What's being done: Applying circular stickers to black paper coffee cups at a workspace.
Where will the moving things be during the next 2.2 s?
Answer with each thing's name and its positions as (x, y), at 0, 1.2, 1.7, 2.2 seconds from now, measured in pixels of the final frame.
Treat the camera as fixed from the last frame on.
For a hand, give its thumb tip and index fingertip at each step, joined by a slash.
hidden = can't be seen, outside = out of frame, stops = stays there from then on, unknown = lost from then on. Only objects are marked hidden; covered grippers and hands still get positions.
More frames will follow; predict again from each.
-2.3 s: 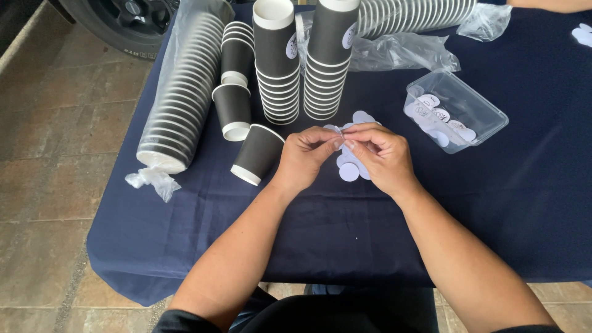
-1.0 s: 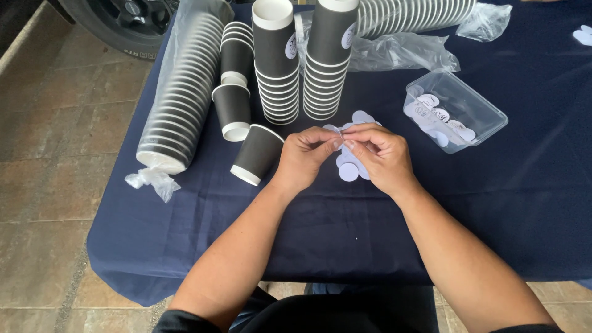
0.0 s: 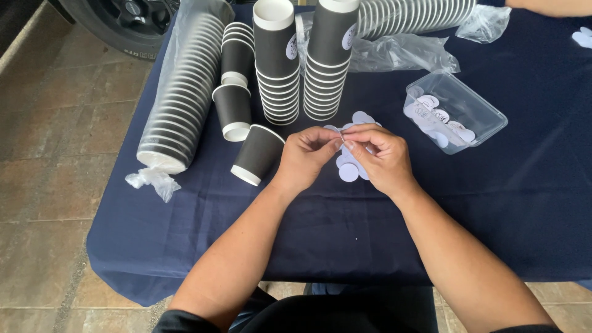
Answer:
round white sticker: (341, 135) (341, 134) (367, 123) (360, 160)
right hand: (344, 143)/(344, 138) (346, 143)/(345, 138) (381, 123)/(375, 123) (355, 152)/(347, 147)

